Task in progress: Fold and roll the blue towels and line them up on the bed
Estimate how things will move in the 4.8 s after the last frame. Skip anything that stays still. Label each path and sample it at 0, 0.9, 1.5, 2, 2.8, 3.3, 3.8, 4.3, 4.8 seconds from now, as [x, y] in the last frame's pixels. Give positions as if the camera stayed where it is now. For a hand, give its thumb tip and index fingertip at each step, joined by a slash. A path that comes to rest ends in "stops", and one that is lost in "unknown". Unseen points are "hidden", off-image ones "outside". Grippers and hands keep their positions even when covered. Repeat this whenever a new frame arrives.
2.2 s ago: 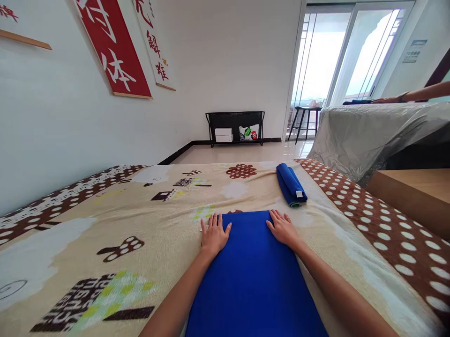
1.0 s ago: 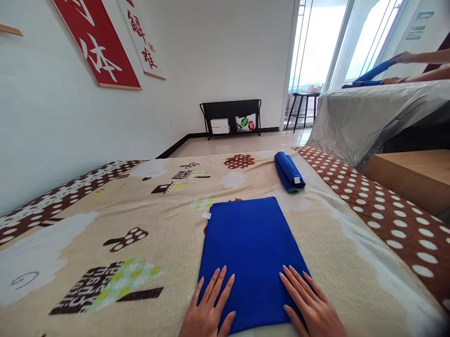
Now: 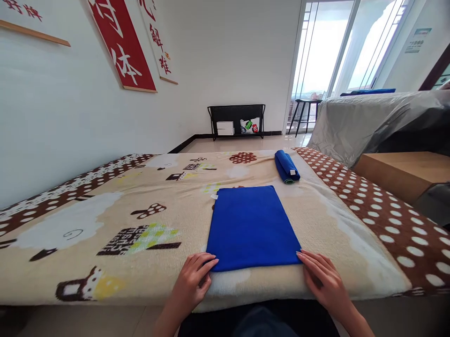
left hand: [205, 270]/[220, 260] [206, 268]/[215, 263] [202, 269]/[212, 266] [202, 274]/[206, 271] [204, 261]/[204, 258] [202, 263]/[208, 263] [214, 267]/[226, 257] [248, 286]/[261, 265] [256, 284]/[267, 262]
right hand: [308, 271]/[298, 256] [306, 264]/[298, 253] [309, 261]/[300, 256] [307, 264]/[305, 263] [302, 253]/[305, 259] [305, 260]/[300, 255] [298, 258]/[299, 255] [298, 258]/[299, 259] [268, 288]/[258, 266]

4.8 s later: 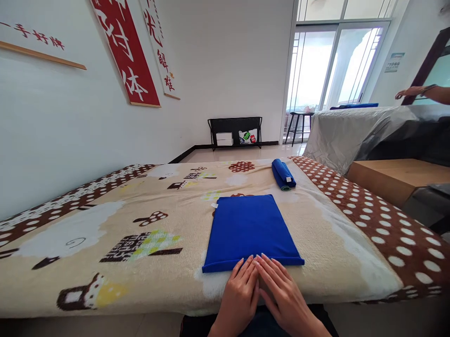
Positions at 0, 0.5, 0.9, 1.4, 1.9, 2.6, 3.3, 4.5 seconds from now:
left hand: [255, 286]/[265, 263] [212, 284]/[223, 268] [201, 277]/[210, 267] [200, 271]/[204, 268] [199, 276]/[202, 280] [220, 283]/[229, 267] [209, 282]/[211, 281] [245, 276]/[256, 256]
right hand: [267, 289]/[257, 266] [294, 280]/[287, 258] [299, 268]/[294, 260] [299, 258]/[298, 258] [303, 261]/[303, 264] [293, 277]/[284, 262] [299, 272]/[299, 270] [263, 274]/[251, 258]

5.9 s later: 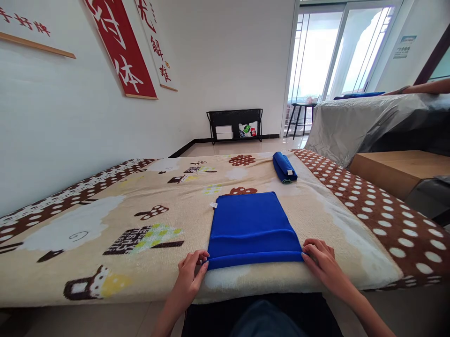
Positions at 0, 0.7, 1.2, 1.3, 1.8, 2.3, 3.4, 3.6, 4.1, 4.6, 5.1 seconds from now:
left hand: [207, 263]/[209, 258] [209, 263]/[219, 253] [212, 262]/[220, 254] [226, 259]/[235, 247] [226, 253]/[232, 242] [227, 249]/[227, 236] [234, 237]/[232, 226] [220, 238]/[218, 228] [217, 261]/[227, 248] [215, 258]/[223, 258] [241, 251]/[243, 237]
right hand: [303, 255]/[304, 255] [302, 255]/[296, 248] [297, 249]/[292, 244] [285, 252]/[274, 244] [288, 251]/[280, 238] [284, 243]/[283, 231] [272, 233]/[272, 222] [285, 235]/[284, 224] [294, 252]/[286, 243] [296, 248]/[290, 250] [268, 247]/[264, 235]

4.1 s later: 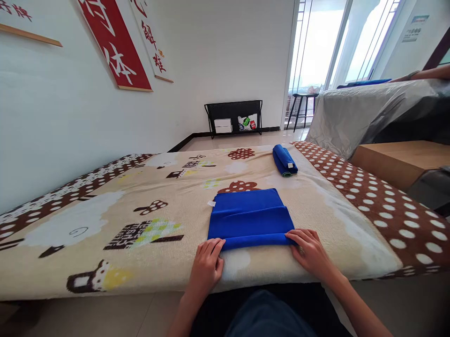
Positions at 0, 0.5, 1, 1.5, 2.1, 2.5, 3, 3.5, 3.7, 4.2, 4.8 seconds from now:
left hand: [216, 254]/[227, 242] [214, 252]/[222, 251] [240, 244]/[242, 231] [248, 237]/[251, 228] [252, 233]/[255, 223] [230, 230]/[230, 223] [225, 229]/[225, 222] [236, 226]/[238, 216] [226, 228]/[226, 218] [223, 228]/[224, 219] [250, 220]/[253, 215]
right hand: [294, 245]/[285, 236] [295, 241]/[289, 243] [267, 240]/[263, 229] [259, 235]/[255, 226] [258, 229]/[255, 221] [275, 226]/[274, 219] [278, 223]/[280, 219] [268, 223]/[266, 219] [280, 220]/[281, 221] [277, 218]/[279, 215] [278, 200]/[281, 195]

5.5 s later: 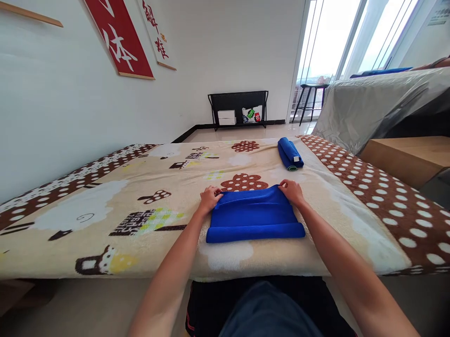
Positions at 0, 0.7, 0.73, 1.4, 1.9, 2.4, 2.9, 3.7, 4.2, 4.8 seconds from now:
left hand: [222, 193]/[219, 189] [219, 190]/[215, 186] [219, 189]/[215, 186] [248, 202]/[248, 189] [216, 199]/[219, 192] [218, 244]/[228, 231] [212, 237]/[221, 233] [233, 244]/[235, 227] [214, 246]/[223, 231] [214, 245]/[224, 231]
right hand: [278, 187]/[281, 185] [277, 187]/[280, 183] [276, 187]/[280, 183] [253, 202]/[250, 191] [285, 195]/[280, 189] [293, 240]/[281, 228] [295, 231]/[285, 226] [281, 241]/[272, 223] [297, 236]/[285, 222] [297, 234]/[285, 222]

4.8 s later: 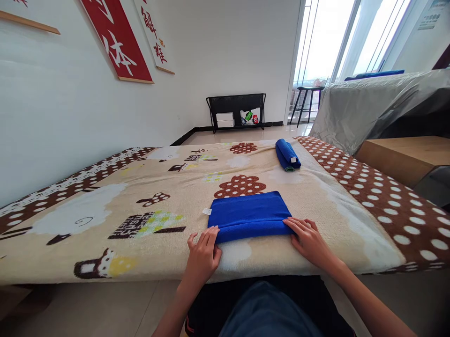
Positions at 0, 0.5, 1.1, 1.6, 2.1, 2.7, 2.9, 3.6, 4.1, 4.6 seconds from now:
blue towel: [250, 218] [250, 221] [251, 222] [251, 220] [251, 221] [251, 220] [250, 220] [248, 212] [248, 213] [249, 209]
left hand: [213, 245]/[223, 231] [210, 246]/[221, 237] [244, 245]/[244, 226] [253, 236]/[252, 220] [248, 224]/[250, 212] [213, 215]/[217, 205] [215, 247]/[227, 230] [238, 221]/[245, 213] [214, 231]/[220, 216] [216, 225]/[225, 213]
right hand: [295, 234]/[283, 222] [298, 239]/[285, 232] [271, 241]/[268, 225] [258, 236]/[257, 221] [257, 227]/[251, 220] [289, 211]/[283, 201] [297, 241]/[285, 228] [272, 220]/[261, 211] [291, 228]/[280, 212] [286, 216]/[278, 210]

